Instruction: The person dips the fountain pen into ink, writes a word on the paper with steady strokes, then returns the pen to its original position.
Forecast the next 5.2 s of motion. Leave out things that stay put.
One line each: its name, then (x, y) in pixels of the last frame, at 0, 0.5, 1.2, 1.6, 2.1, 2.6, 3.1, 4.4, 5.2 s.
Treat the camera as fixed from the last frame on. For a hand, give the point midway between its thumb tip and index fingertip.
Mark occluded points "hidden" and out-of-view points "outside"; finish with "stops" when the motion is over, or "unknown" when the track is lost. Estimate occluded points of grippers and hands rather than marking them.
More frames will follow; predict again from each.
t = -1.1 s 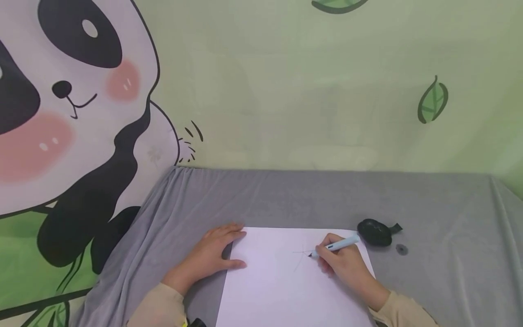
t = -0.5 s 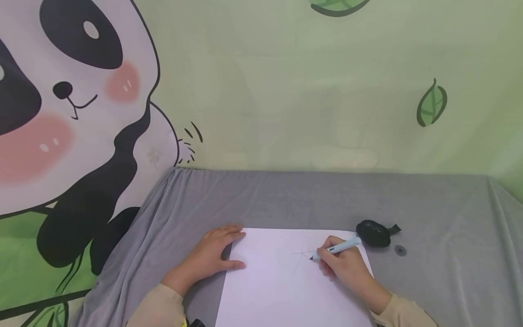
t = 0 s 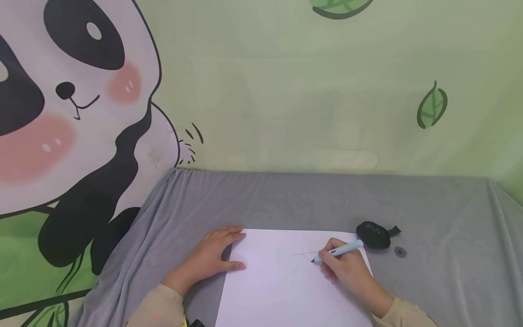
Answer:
light blue fountain pen: (338, 251) (341, 253) (344, 256) (346, 257) (348, 258) (350, 259) (351, 259) (355, 252) (360, 246)
right hand: (313, 248) (316, 250) (318, 252) (319, 253) (321, 253) (323, 254) (325, 255) (326, 247) (331, 239)

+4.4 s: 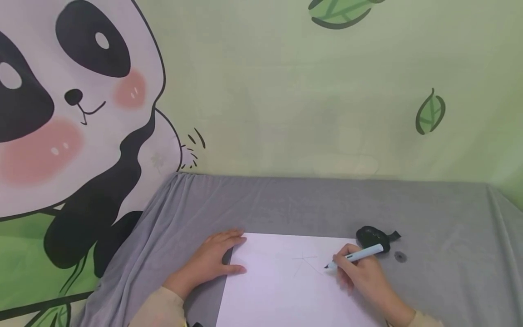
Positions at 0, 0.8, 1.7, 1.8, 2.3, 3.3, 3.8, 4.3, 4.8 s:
light blue fountain pen: (355, 256) (360, 250) (388, 235) (393, 233) (406, 230) (408, 240) (401, 243) (401, 245) hidden
right hand: (326, 251) (331, 243) (357, 226) (362, 222) (387, 216) (394, 229) (391, 235) (388, 241) unknown

